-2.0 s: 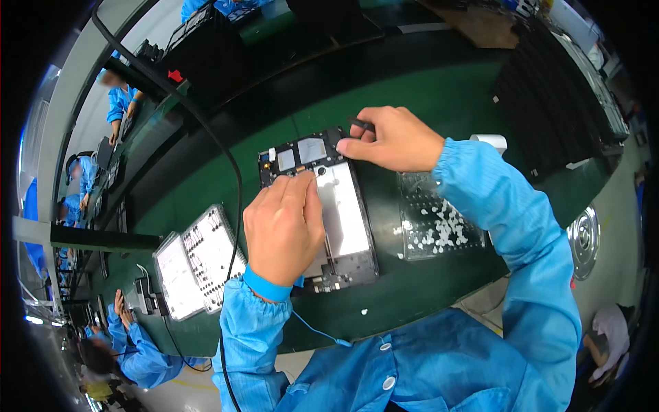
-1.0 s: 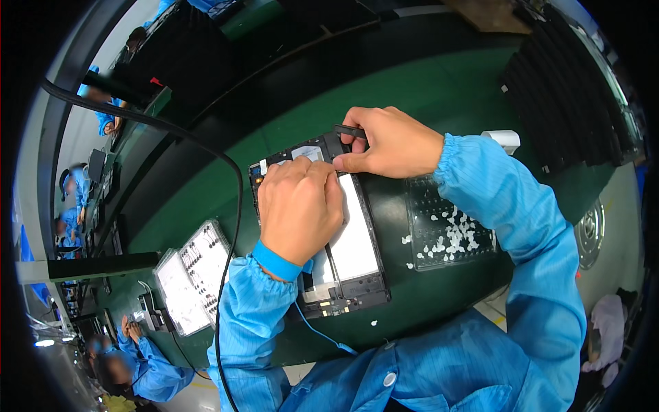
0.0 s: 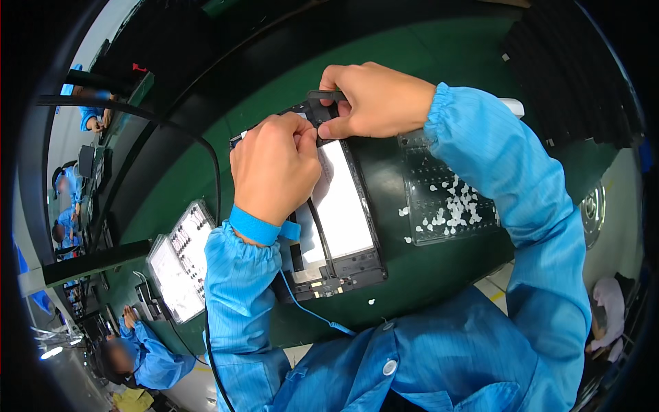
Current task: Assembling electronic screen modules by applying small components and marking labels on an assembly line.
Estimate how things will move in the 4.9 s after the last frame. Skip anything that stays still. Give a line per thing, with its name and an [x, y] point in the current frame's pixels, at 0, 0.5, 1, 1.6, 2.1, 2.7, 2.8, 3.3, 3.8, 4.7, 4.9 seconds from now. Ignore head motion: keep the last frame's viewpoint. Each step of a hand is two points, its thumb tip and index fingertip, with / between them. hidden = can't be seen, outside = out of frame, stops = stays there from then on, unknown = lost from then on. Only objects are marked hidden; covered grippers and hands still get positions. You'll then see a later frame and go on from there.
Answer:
black tweezers: [326, 96] [347, 98] [398, 191] hidden hidden [555, 155] [555, 147] [518, 124] [553, 129] hidden hidden
black and silver screen module: [311, 201] [311, 201] [306, 201] [303, 54] [281, 79] stops
white label backing strip: [512, 107] [512, 107] [512, 107] [512, 107] [512, 107] [512, 107] [512, 107] [511, 171] [516, 161] [516, 134] [515, 135]
left hand: [306, 135]/[303, 138] [258, 210]/[243, 189] [280, 258]/[246, 218] [280, 280]/[261, 248] [394, 319]/[390, 299] [495, 190]/[491, 174] [494, 153]/[486, 135] [494, 120]/[488, 101] [513, 114]/[501, 91] [505, 186]/[509, 170] [504, 188]/[507, 174]
right hand: [324, 132]/[336, 99] [338, 135]/[353, 98] [363, 200]/[369, 168] [336, 36]/[344, 39] outside/[402, 0] [565, 128]/[540, 142] [557, 120]/[535, 134] [508, 125]/[505, 104] [540, 120]/[534, 105] [531, 128]/[542, 110] [577, 165]/[558, 157]

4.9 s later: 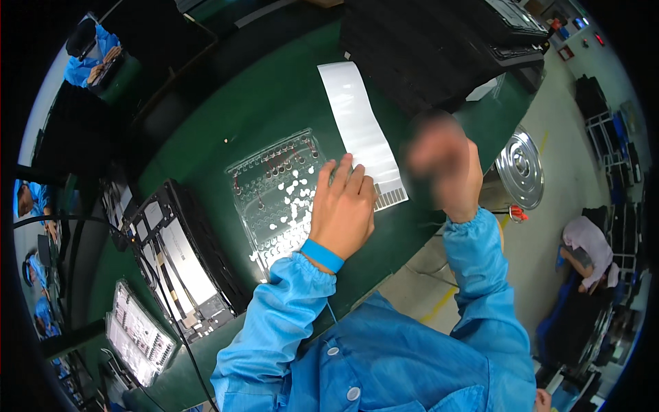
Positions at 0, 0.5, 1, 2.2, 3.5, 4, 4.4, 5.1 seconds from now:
black tweezers: hidden [452, 187] [415, 170] [150, 188] [152, 191] [246, 175] [422, 154] [404, 156]
white label backing strip: [362, 134] [353, 118] stops
left hand: [371, 194]/[369, 178] [373, 198]/[366, 178] [375, 199]/[368, 177] [152, 284]/[144, 271] [178, 254]/[155, 236] [163, 258]/[139, 233] [397, 245]/[388, 213] [397, 227]/[379, 198]
right hand: [453, 132]/[423, 134] [419, 192]/[425, 186] [400, 181]/[401, 169] [142, 211]/[150, 201] [148, 214]/[152, 201] [224, 200]/[228, 177] [408, 161]/[409, 148] [391, 165]/[392, 155]

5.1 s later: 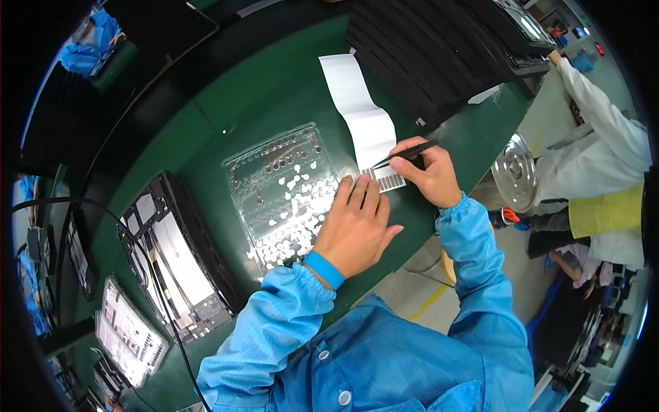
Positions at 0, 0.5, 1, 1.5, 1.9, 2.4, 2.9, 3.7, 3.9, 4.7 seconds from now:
black tweezers: [405, 154] [420, 139] [168, 152] [172, 152] [173, 152] [166, 115] [330, 163] [286, 228] [274, 245] [296, 306]
left hand: [396, 225]/[378, 196] [395, 227]/[380, 194] [184, 281]/[166, 264] [179, 245]/[165, 226] [181, 239]/[164, 219] [191, 228]/[167, 203] [298, 297]/[280, 271] [271, 320]/[256, 299] [244, 317]/[224, 285] [257, 303]/[257, 292]
right hand: [392, 163]/[392, 153] [406, 144]/[402, 131] [156, 170]/[163, 161] [160, 174]/[166, 166] [159, 174]/[167, 167] [152, 144]/[156, 129] [310, 176]/[307, 178] [250, 193]/[262, 182] [266, 275]/[271, 259] [277, 307]/[269, 292]

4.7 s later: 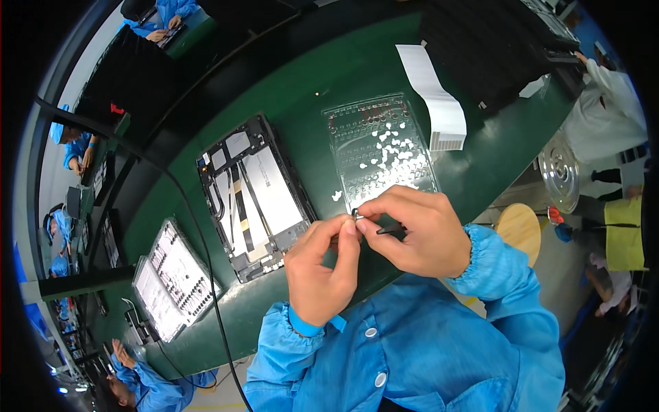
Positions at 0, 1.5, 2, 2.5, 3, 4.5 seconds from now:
black tweezers: [389, 230] [278, 112] [271, 123] [275, 117] [271, 119] [297, 55]
black and silver screen module: [254, 199] [254, 199] [254, 199] [254, 199] [254, 199] [220, 112]
small round wired component: [356, 214] [233, 201] [254, 149] [264, 149] [262, 148] hidden
left hand: [351, 227]/[351, 219] [232, 212]/[232, 206] [249, 162]/[249, 158] [261, 157]/[260, 153] [253, 151]/[254, 154] [213, 220]/[206, 199]
right hand: [371, 231]/[367, 214] [272, 131]/[290, 126] [273, 129]/[277, 121] [267, 147]/[286, 128] [266, 144]/[280, 121] [269, 77]/[271, 76]

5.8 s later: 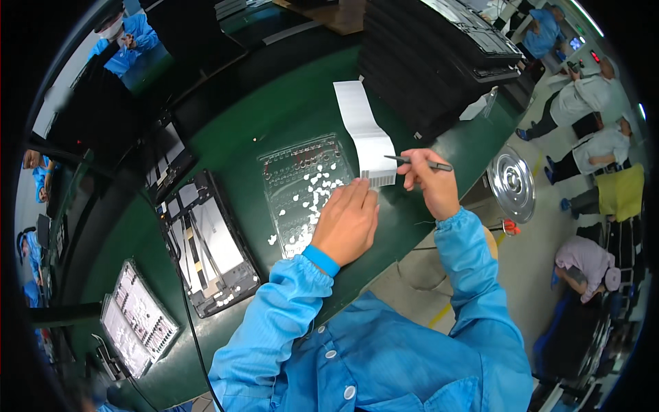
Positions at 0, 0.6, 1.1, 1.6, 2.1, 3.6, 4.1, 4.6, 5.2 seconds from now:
black tweezers: [418, 163] [405, 162] [397, 159] [394, 154] [397, 153] [394, 150] [389, 147] [390, 147] [377, 128]
left hand: [375, 211]/[372, 194] [392, 212]/[378, 192] [392, 214]/[379, 192] [395, 213]/[379, 191] [397, 213]/[380, 191] [397, 212]/[379, 189] [396, 212]/[379, 189] [396, 212]/[380, 188] [397, 222]/[387, 193]
right hand: [416, 150]/[403, 155] [387, 166]/[386, 160] [384, 168]/[384, 154] [381, 163]/[383, 153] [385, 163]/[386, 152] [382, 161]/[384, 150] [380, 159]/[380, 148] [379, 159]/[381, 149] [363, 143]/[361, 128]

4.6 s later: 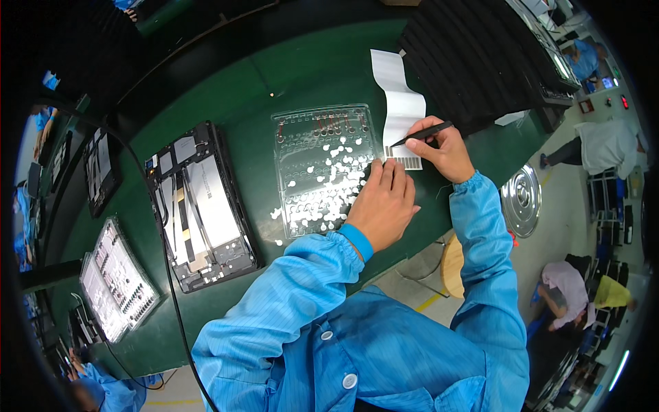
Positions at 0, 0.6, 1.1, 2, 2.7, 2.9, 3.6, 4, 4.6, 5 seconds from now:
black tweezers: [421, 134] [429, 115] [176, 112] [179, 120] [348, 61] [445, 145] [410, 141] [411, 142] [303, 76] [219, 98]
left hand: [413, 205]/[401, 176] [413, 217]/[409, 184] [179, 239]/[167, 222] [193, 195]/[177, 178] [186, 191]/[167, 166] [314, 231]/[310, 193] [416, 217]/[401, 183] [420, 221]/[404, 182] [399, 253]/[388, 205] [207, 218]/[193, 197]
right hand: [407, 145]/[410, 134] [409, 129]/[408, 110] [167, 139]/[173, 130] [171, 143]/[177, 133] [319, 82]/[328, 60] [433, 146]/[439, 132] [398, 152]/[399, 140] [398, 152]/[399, 141] [277, 104]/[282, 89] [203, 122]/[210, 110]

